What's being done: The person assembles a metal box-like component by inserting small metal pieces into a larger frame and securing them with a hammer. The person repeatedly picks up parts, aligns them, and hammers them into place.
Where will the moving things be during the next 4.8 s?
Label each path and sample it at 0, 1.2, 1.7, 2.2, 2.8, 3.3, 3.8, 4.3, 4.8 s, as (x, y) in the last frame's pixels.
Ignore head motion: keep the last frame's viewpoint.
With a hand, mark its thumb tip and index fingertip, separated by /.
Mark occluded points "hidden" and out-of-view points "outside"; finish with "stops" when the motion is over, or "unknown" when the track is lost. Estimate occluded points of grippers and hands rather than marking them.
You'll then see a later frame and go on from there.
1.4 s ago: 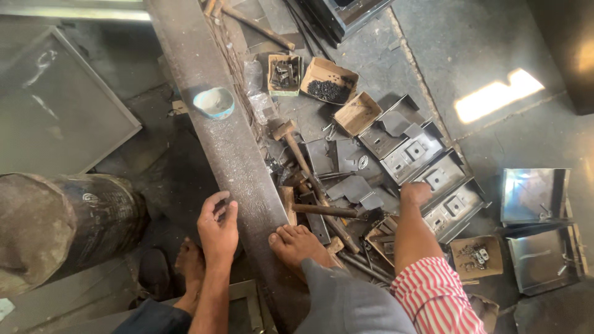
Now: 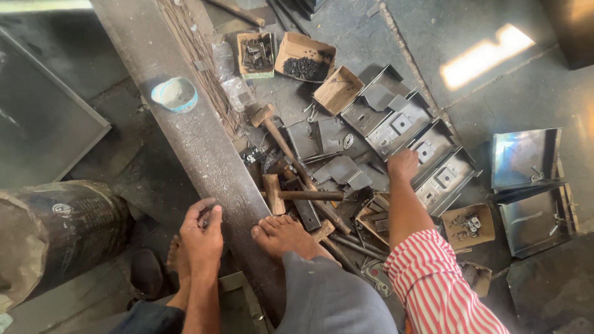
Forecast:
steel lock case tray with holes: (399, 126) (407, 131) (426, 138) (220, 183) (217, 179) (222, 190) (161, 235) stops
bent steel latch plate: (342, 172) (342, 172) (342, 172) (342, 172) (347, 165) (357, 169) (239, 178) (210, 201) (221, 167)
left hand: (218, 208)/(212, 199) (205, 205)/(200, 198) (209, 200)/(205, 193) (221, 196)/(203, 181) (213, 202)/(203, 189) (217, 205)/(196, 197) (222, 211)/(217, 200) (215, 209)/(219, 209) (191, 200)/(199, 204)
right hand: (392, 156)/(402, 155) (407, 152)/(412, 153) (441, 154)/(448, 153) (277, 199)/(279, 190) (356, 182)/(370, 169) (366, 167)/(374, 159) (276, 168)/(276, 161) (236, 228)/(223, 216) (250, 157)/(255, 151)

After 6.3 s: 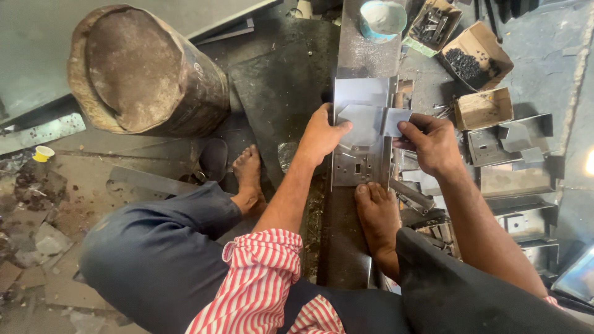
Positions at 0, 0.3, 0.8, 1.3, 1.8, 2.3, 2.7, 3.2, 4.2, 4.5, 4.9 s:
steel lock case tray with holes: (362, 135) (365, 134) (365, 133) (365, 133) (365, 134) (356, 129) (342, 123) (338, 118) (297, 143) (302, 152) (311, 150)
bent steel latch plate: (371, 124) (373, 124) (371, 124) (371, 125) (371, 126) (362, 120) (350, 109) (345, 102) (239, 97) (233, 105) (238, 96)
thin metal applicator pin: hidden hidden hidden hidden hidden hidden (381, 16) (380, 16) (366, 98) (333, 125) (337, 125)
left hand: (351, 123)/(342, 108) (352, 124)/(342, 109) (353, 125)/(341, 107) (355, 129)/(344, 108) (354, 129)/(345, 110) (344, 125)/(330, 108) (332, 117)/(320, 101) (330, 114)/(320, 97) (302, 102)/(331, 96) (307, 107)/(337, 97) (309, 107)/(340, 88)
right hand: (403, 126)/(399, 121) (403, 124)/(399, 120) (403, 125)/(398, 121) (401, 125)/(397, 122) (401, 126)/(397, 122) (436, 77)/(427, 70) (393, 16)/(391, 15) (392, 15)/(392, 15) (392, 105)/(389, 92) (363, 128)/(352, 118) (352, 132)/(352, 118)

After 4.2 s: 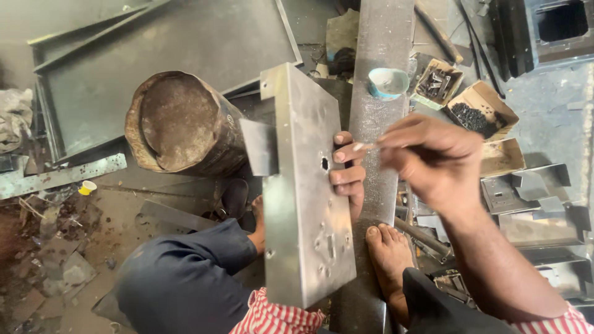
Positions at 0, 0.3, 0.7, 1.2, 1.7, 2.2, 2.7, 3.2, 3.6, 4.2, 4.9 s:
steel lock case tray with holes: (306, 186) (308, 193) (315, 191) (324, 191) (373, 166) (489, 223) (541, 212) (550, 205) stops
steel lock case tray with holes: (562, 276) (562, 276) (562, 276) (562, 276) (562, 276) (562, 276) (562, 276) (562, 276) (558, 262) (567, 266) (546, 194)
bent steel latch plate: (260, 147) (255, 154) (261, 146) (276, 143) (379, 158) (506, 222) (554, 217) (570, 201) stops
thin metal applicator pin: (367, 146) (338, 170) (340, 171) (357, 173) hidden hidden hidden hidden hidden hidden hidden
left hand: (313, 148)/(337, 143) (317, 152)/(342, 144) (319, 153)/(345, 137) (318, 142)/(317, 125) (364, 160)/(354, 142) (438, 196)/(435, 176) (353, 171)/(353, 163) (361, 181)/(359, 173) (362, 183)/(361, 176) (355, 180)/(353, 173) (454, 206)/(440, 173)
right hand: (390, 151)/(385, 142) (363, 172)/(353, 164) (352, 176)/(352, 165) (374, 173)/(371, 172) (417, 188)/(410, 181) (478, 253)/(478, 250) (528, 244)/(528, 245) (511, 286)/(514, 291) (507, 282)/(509, 289) (541, 294)/(541, 294) (510, 249)/(513, 244)

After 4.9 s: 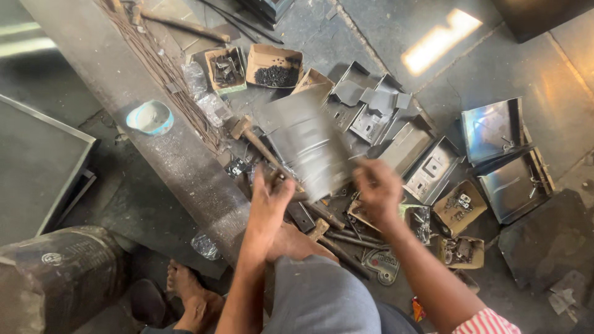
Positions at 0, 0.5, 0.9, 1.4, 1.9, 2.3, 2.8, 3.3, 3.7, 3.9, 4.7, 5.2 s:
steel lock case tray with holes: (304, 144) (199, 208) (213, 188) (207, 196) (179, 223) (141, 253) (141, 253) (141, 253) (164, 237) (164, 239) (165, 236) (169, 234)
bent steel latch plate: (326, 172) (326, 172) (324, 159) (333, 148) (336, 119) (205, 181) (180, 239) (208, 188) (209, 195) stops
left hand: (289, 184)/(267, 165) (193, 216)/(184, 209) (212, 197)/(198, 188) (212, 199)/(185, 190) (199, 195)/(177, 185) (219, 199)/(216, 190) (207, 204)/(215, 205) (177, 210)/(179, 209) (203, 205)/(180, 200) (203, 205)/(183, 201) (202, 207)/(191, 198) (204, 205)/(195, 196)
right hand: (359, 174)/(358, 168) (337, 181)/(353, 167) (335, 171)/(353, 156) (345, 151)/(359, 143) (364, 117)/(370, 114) (259, 149)/(255, 145) (220, 234)/(203, 232) (238, 161)/(237, 161) (244, 169)/(248, 169) stops

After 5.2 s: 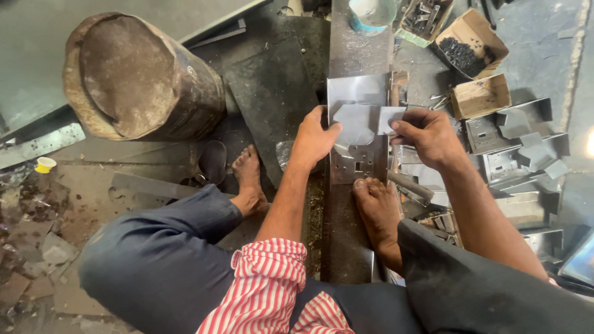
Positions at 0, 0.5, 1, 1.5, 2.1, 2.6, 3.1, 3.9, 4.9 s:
steel lock case tray with holes: (358, 131) (357, 131) (351, 130) (340, 125) (328, 117) (325, 111) (304, 115) (302, 143) (362, 123)
bent steel latch plate: (367, 123) (362, 125) (358, 124) (345, 115) (336, 109) (322, 92) (281, 83) (243, 100) (368, 111)
thin metal applicator pin: hidden hidden hidden (381, 18) outside (380, 14) (366, 75) (350, 114) hidden
left hand: (339, 123)/(332, 109) (346, 129)/(333, 110) (342, 128)/(326, 109) (331, 121)/(313, 104) (320, 113)/(303, 96) (308, 104)/(305, 91) (291, 117)/(325, 89) (328, 114)/(368, 91) (375, 121)/(362, 93)
right hand: (396, 124)/(393, 121) (392, 126)/(389, 124) (391, 127)/(388, 123) (389, 17)/(390, 12) outside (391, 15)/(394, 6) (379, 79)/(376, 71) (363, 125)/(365, 107) (437, 151)/(428, 140)

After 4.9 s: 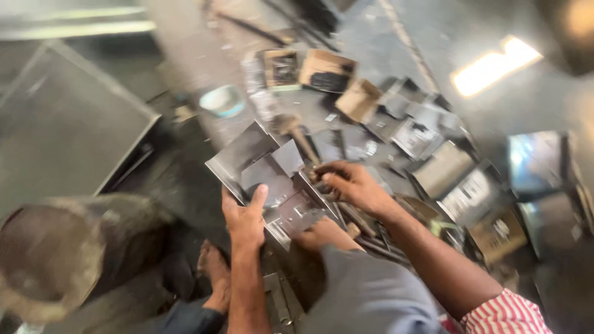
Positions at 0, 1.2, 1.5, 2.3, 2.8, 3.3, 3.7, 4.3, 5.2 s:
steel lock case tray with holes: (269, 184) (441, 166) stops
steel lock case tray with holes: (467, 195) (467, 195) (467, 195) (468, 187) (502, 177) (327, 164) (252, 192) (260, 191) (248, 206)
bent steel latch plate: (272, 169) (446, 161) stops
bent steel latch plate: (359, 187) (359, 187) (359, 187) (359, 187) (359, 187) (359, 187) (359, 187) (391, 167) (255, 199)
left hand: (264, 186)/(244, 170) (264, 219)/(257, 208) (263, 216)/(255, 207) (256, 212)/(250, 205) (285, 206)/(281, 200) (323, 182)/(295, 170) (235, 201)/(223, 194) (247, 202)/(221, 192) (250, 210)/(251, 211)
right hand: (327, 178)/(319, 172) (459, 206)/(465, 209) (455, 226)/(463, 232) (482, 210)/(484, 212) (548, 199)/(547, 204) (401, 190)/(395, 188) (375, 201)/(390, 187) (406, 168)/(408, 164) (284, 222)/(269, 214)

